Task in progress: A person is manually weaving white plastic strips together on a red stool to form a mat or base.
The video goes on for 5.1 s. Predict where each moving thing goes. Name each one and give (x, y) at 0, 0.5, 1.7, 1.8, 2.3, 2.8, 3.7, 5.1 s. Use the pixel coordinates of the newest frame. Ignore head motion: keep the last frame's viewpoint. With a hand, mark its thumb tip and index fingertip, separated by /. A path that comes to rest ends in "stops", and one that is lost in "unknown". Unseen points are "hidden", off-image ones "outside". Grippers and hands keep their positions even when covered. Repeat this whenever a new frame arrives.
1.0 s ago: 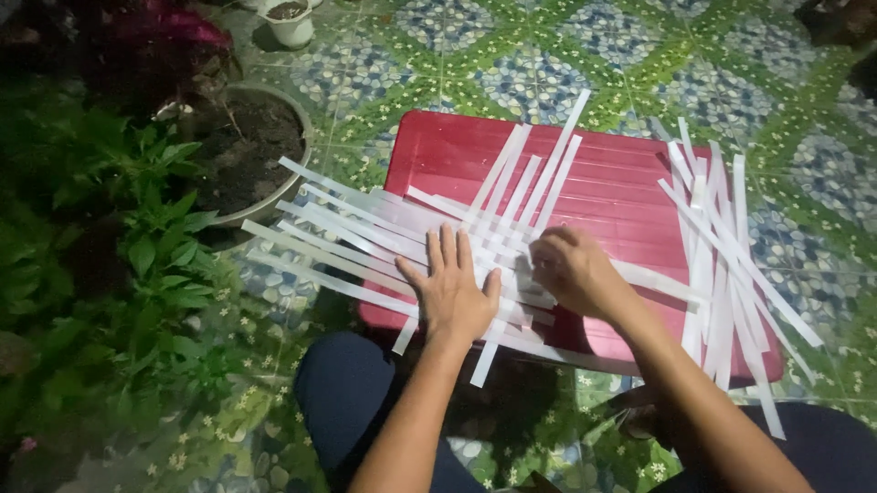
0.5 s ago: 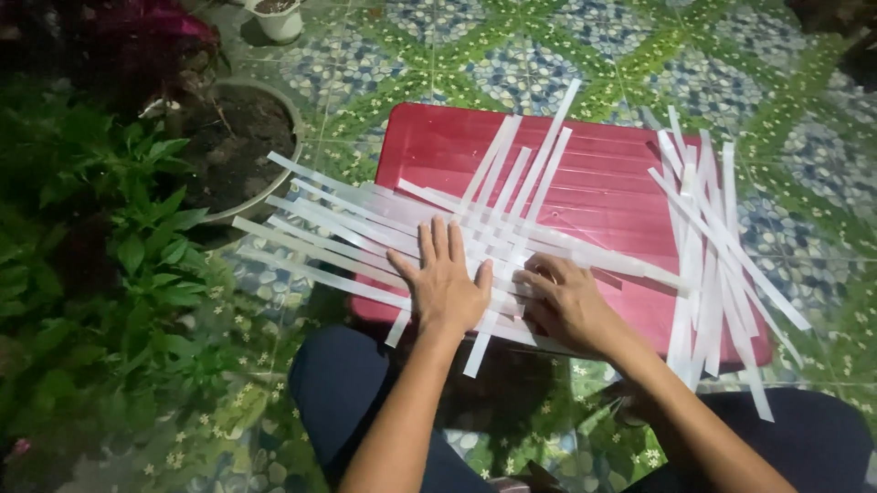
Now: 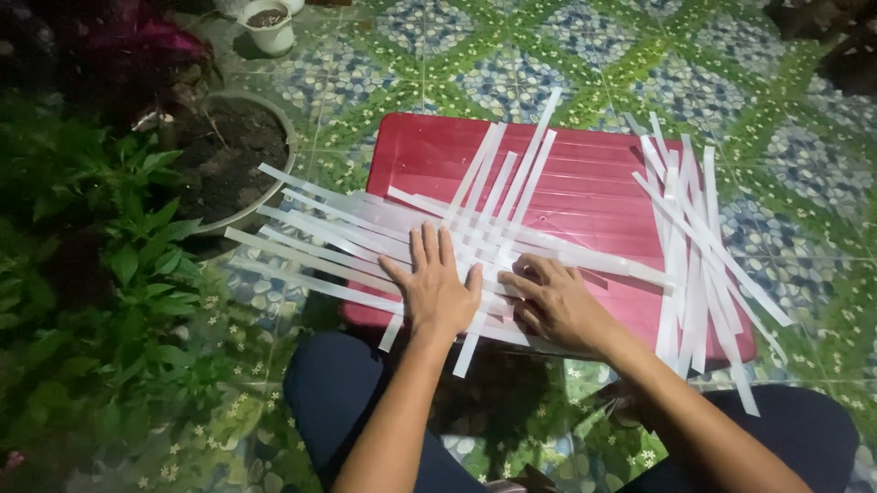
woven white plastic strip mat: (455, 257) (455, 256) (455, 253) (454, 255) (453, 253) (453, 251) (452, 250) (473, 250)
left hand: (478, 266)/(443, 229) (478, 266)/(442, 230) (478, 265)/(443, 229) (478, 265)/(444, 231) (479, 265)/(443, 230) (477, 265)/(448, 231) (509, 322)/(493, 273) (515, 320)/(513, 284)
right hand: (521, 311)/(503, 278) (526, 259)/(517, 246) (535, 276)/(493, 275) (534, 275)/(495, 273) (535, 282)/(499, 275) (514, 292)/(491, 274) (526, 274)/(489, 273) (688, 299)/(693, 288)

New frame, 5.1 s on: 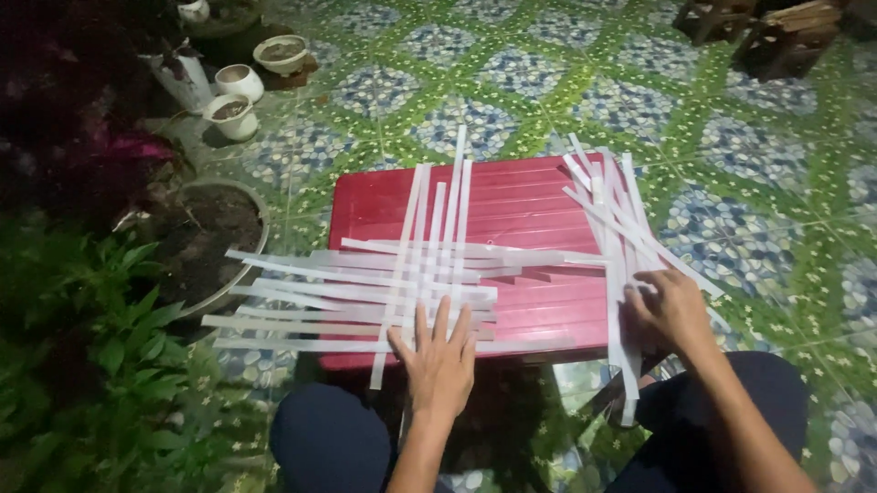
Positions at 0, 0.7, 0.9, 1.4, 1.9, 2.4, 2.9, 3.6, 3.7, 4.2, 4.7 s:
single white plastic strip: hidden hidden hidden hidden hidden (639, 293) (681, 273) (746, 240) (694, 187) (606, 299) (548, 374)
left hand: (474, 337)/(468, 304) (478, 327)/(463, 294) (481, 331)/(468, 300) (480, 346)/(461, 313) (437, 391)/(424, 375) (376, 440)/(378, 426) (372, 382)/(363, 354) (380, 384)/(379, 366) (391, 371)/(389, 354) (460, 315)/(439, 285) (448, 284)/(447, 274)
right hand: (629, 288)/(632, 278) (606, 312)/(607, 294) (605, 311)/(606, 293) (592, 296)/(596, 274) (610, 357)/(595, 330) (676, 345)/(673, 335) (822, 328)/(821, 349) (732, 247)/(724, 260) (686, 210)/(686, 207) (486, 278)/(475, 265) (491, 317)/(502, 323)

